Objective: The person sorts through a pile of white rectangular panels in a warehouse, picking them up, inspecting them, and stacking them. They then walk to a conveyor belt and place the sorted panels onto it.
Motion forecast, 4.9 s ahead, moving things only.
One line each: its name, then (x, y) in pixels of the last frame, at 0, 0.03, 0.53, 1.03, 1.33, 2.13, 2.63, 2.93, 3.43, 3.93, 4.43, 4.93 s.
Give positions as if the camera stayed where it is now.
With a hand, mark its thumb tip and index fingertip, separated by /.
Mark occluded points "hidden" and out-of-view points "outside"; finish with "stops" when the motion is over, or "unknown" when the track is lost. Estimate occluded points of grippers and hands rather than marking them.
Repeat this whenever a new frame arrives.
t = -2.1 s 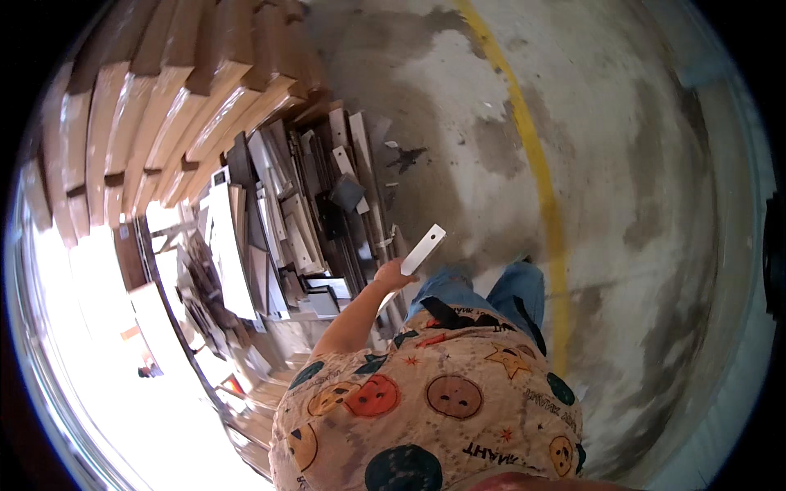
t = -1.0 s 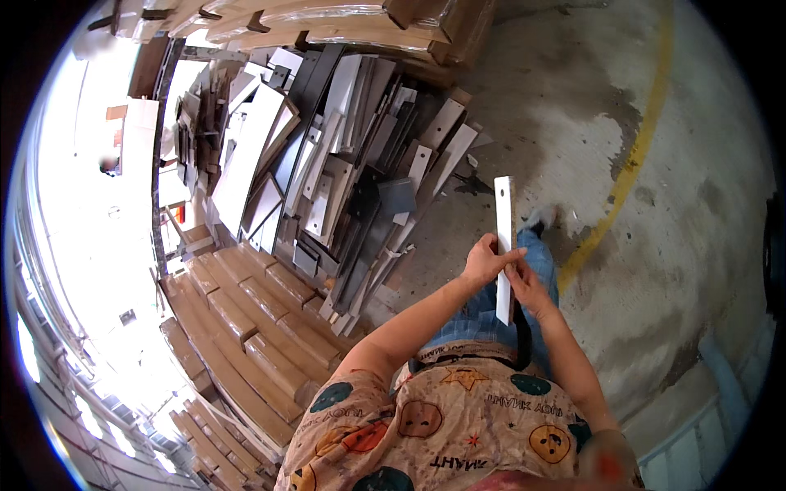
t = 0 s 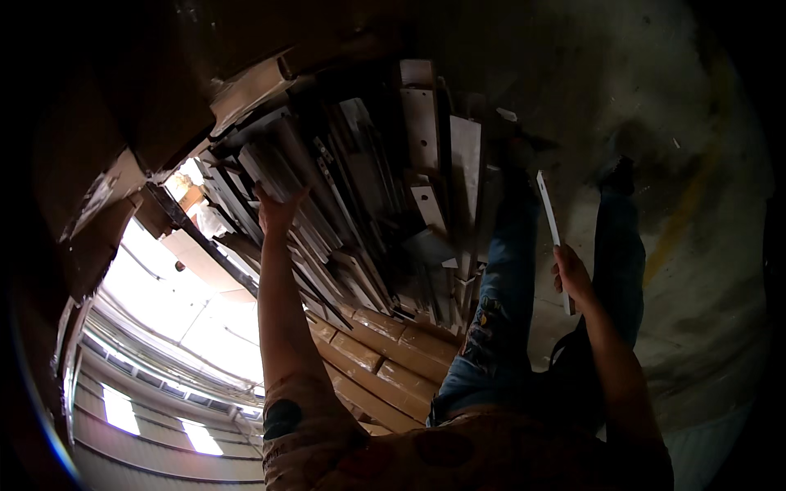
narrow white slat: (556, 242) (557, 241) (559, 235) (557, 233) (558, 231) (556, 227) (558, 225) (555, 226) (565, 219) (717, 235) (761, 278) hidden
left hand: (306, 192)/(255, 179) (306, 193)/(256, 181) (283, 205)/(245, 194) (302, 190)/(252, 178) (332, 167)/(330, 144) (319, 173)/(312, 152) (320, 170)/(316, 149) (324, 171)/(321, 151) (414, 222)/(412, 194) (433, 313)/(418, 288) (480, 235)/(478, 227) outside
right hand: (557, 248)/(554, 247) (556, 246)/(554, 246) (559, 237)/(553, 245) (558, 234)/(551, 243) (558, 233)/(550, 241) (556, 231)/(547, 242) (556, 235)/(547, 242) (554, 234)/(546, 241) (567, 223)/(556, 232) (723, 240)/(704, 250) (751, 298)/(757, 292) unknown

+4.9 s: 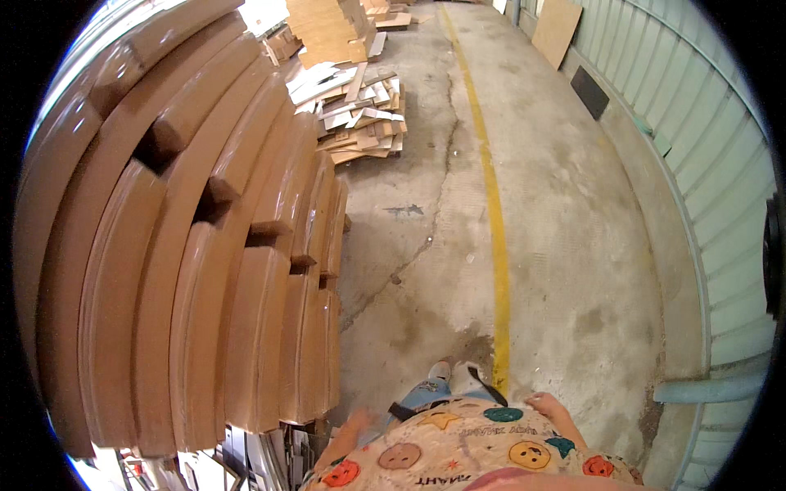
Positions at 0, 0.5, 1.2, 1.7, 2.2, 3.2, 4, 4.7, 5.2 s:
narrow white slat: hidden hidden (529, 155) (514, 97) (423, 41) (403, 55) (380, 57) (373, 45) (382, 48)
left hand: (378, 417)/(372, 413) (426, 251)/(417, 250) (413, 166)/(411, 175) (439, 85)/(434, 92) (427, 38)/(429, 43) (397, 52)/(404, 58) (385, 52)/(389, 57) (375, 39)/(381, 42) (382, 42)/(389, 45)
right hand: (523, 400)/(534, 396) (553, 325)/(558, 337) (535, 156)/(543, 162) (515, 99)/(521, 105) (437, 37)/(434, 36) (427, 25)/(428, 26) (397, 27)/(398, 28) (348, 44)/(347, 46) (339, 51)/(338, 54)

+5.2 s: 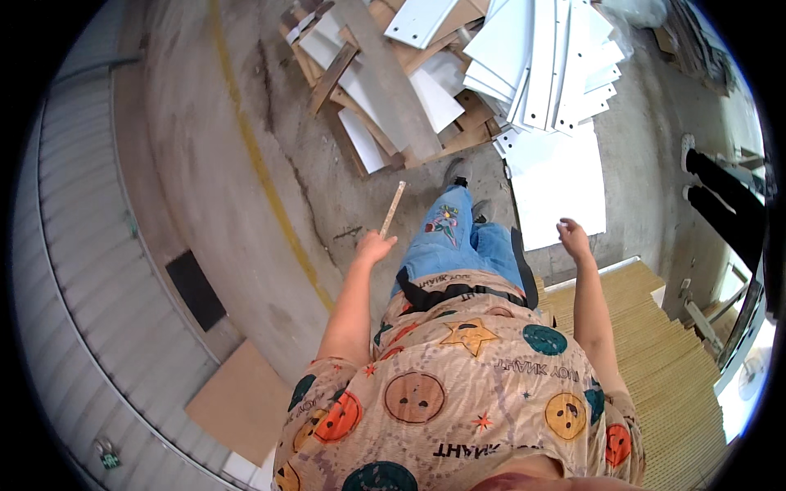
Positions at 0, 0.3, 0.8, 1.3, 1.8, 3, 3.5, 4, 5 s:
narrow white slat: (391, 215) (334, 262) (318, 244) (316, 270) (316, 272) (317, 230) (310, 224) (304, 220) (280, 218)
short white grooved panel: (361, 140) (361, 140) (361, 140) (361, 140) (362, 136) (318, 208) (312, 202) (306, 200) (274, 210)
short white grooved panel: hidden hidden hidden hidden (359, 116) (359, 116) (377, 132) (375, 137) (293, 197)
left hand: (395, 239)/(378, 237) (346, 262)/(341, 268) (324, 241)/(327, 245) (320, 267)/(324, 272) (320, 268)/(324, 273) (327, 227)/(331, 222) (322, 220)/(326, 216) (315, 216)/(318, 210) (291, 214)/(297, 206)
right hand: (557, 225)/(559, 221) (530, 205)/(534, 203) (389, 206)/(395, 206) (385, 164)/(392, 169) (370, 164)/(397, 157) (359, 185)/(375, 165) (366, 159)/(379, 134) (369, 171)/(384, 146) (298, 241)/(307, 210)

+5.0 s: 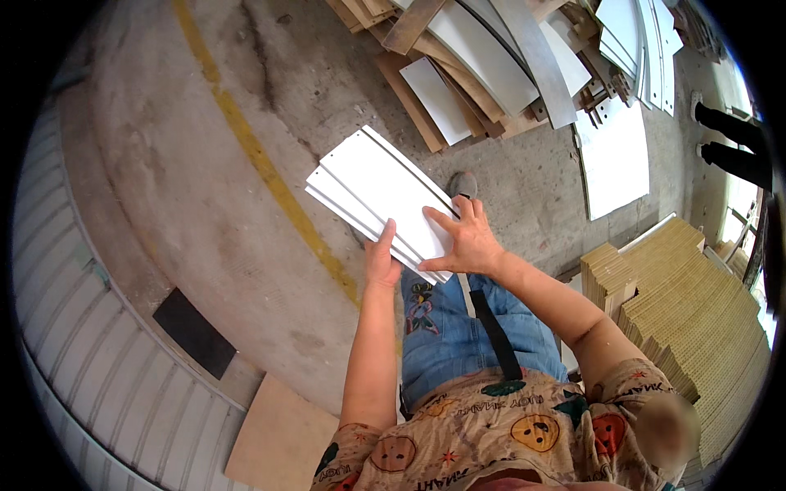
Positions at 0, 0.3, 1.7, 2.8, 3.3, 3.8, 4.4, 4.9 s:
narrow white slat: (365, 233) (353, 239) (374, 200) hidden (376, 274) (385, 255) (381, 250) (415, 251)
short white grooved panel: (368, 221) (352, 220) (367, 246) (362, 232) (383, 243) (402, 221) (403, 217) (417, 216)
short white grooved panel: (391, 194) (396, 212) (426, 227) (404, 217) (432, 151) (437, 106) (409, 119) (398, 118)
left hand: (392, 222)/(386, 208) (368, 225)/(377, 213) (405, 278)/(385, 246) (383, 248)/(376, 239) (384, 260)/(377, 256) (403, 247)/(396, 244) (400, 246)/(392, 236) (428, 244)/(425, 239)
right hand: (427, 268)/(430, 212) (433, 215)/(442, 201) (458, 251)/(454, 233) (454, 254)/(451, 244) (451, 166)/(452, 167) (461, 126)/(470, 132) (431, 152)/(433, 130) (434, 149)/(431, 114)

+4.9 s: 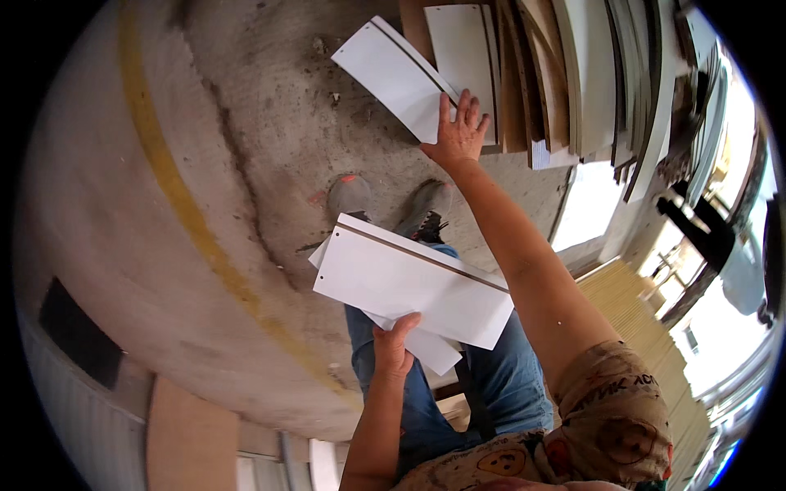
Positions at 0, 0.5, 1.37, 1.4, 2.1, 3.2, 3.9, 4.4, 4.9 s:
narrow white slat: (388, 322) (388, 322) (379, 312) (379, 313) (405, 388) hidden (692, 279) hidden hidden
short white grooved panel: (414, 281) (402, 274) (399, 267) (399, 268) (492, 363) (651, 312) (696, 234) (689, 244) (682, 246)
short white grooved panel: (395, 80) (463, 66) (481, 54) (481, 54) (481, 87) (481, 87) hidden hidden hidden
left hand: (416, 318)/(402, 300) (412, 313)/(401, 299) (404, 301)/(385, 282) (403, 301)/(384, 282) (446, 392)/(433, 342) (660, 314)/(646, 298) (706, 241)/(690, 220) (698, 246)/(683, 232) (691, 249)/(673, 237)
right hand: (427, 145)/(449, 93) (447, 135)/(497, 109) (463, 96)/(455, 73) (464, 96)/(456, 73) (565, 384)/(532, 357) (648, 330)/(639, 317) (684, 212)/(680, 206) (685, 194)/(685, 187) (688, 183)/(693, 171)

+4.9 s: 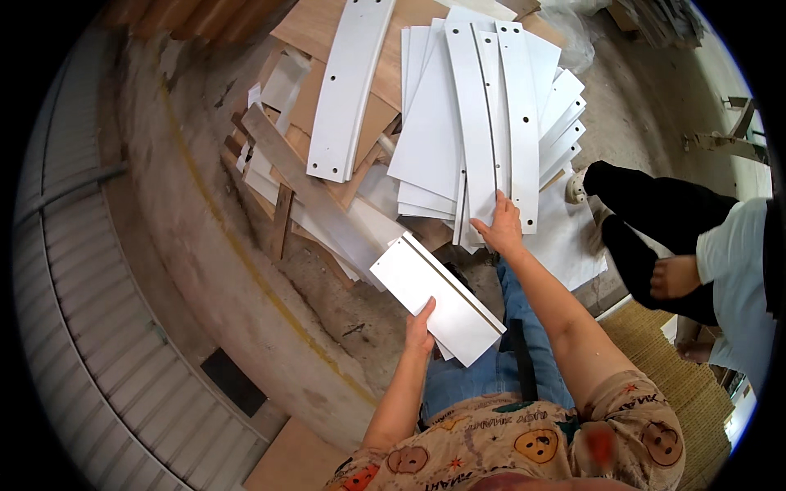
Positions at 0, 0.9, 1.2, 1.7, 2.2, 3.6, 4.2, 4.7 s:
narrow white slat: hidden (363, 357) (373, 353) (403, 354) (425, 349) (405, 356) (498, 243) (387, 140)
short white grooved panel: (437, 298) (377, 320) (382, 312) (400, 312) (409, 303) (390, 310) (514, 227) (552, 258)
long white grooved panel: (474, 123) (475, 136) (415, 144) (449, 120) stops
long white panel with holes: (523, 123) (523, 123) (523, 123) (523, 123) (513, 119) (484, 143) stops
left hand: (434, 300)/(432, 294) (368, 321)/(374, 313) (375, 314)/(379, 305) (391, 310)/(395, 302) (405, 302)/(403, 294) (385, 310)/(385, 300) (444, 237)/(466, 235) (357, 146)/(338, 143)
right hand: (476, 220)/(503, 191) (472, 236)/(511, 195) (424, 245)/(459, 201) (448, 205)/(462, 183) (492, 210)/(516, 197) (450, 229)/(461, 231) (530, 263)/(532, 259) (561, 284)/(559, 285)

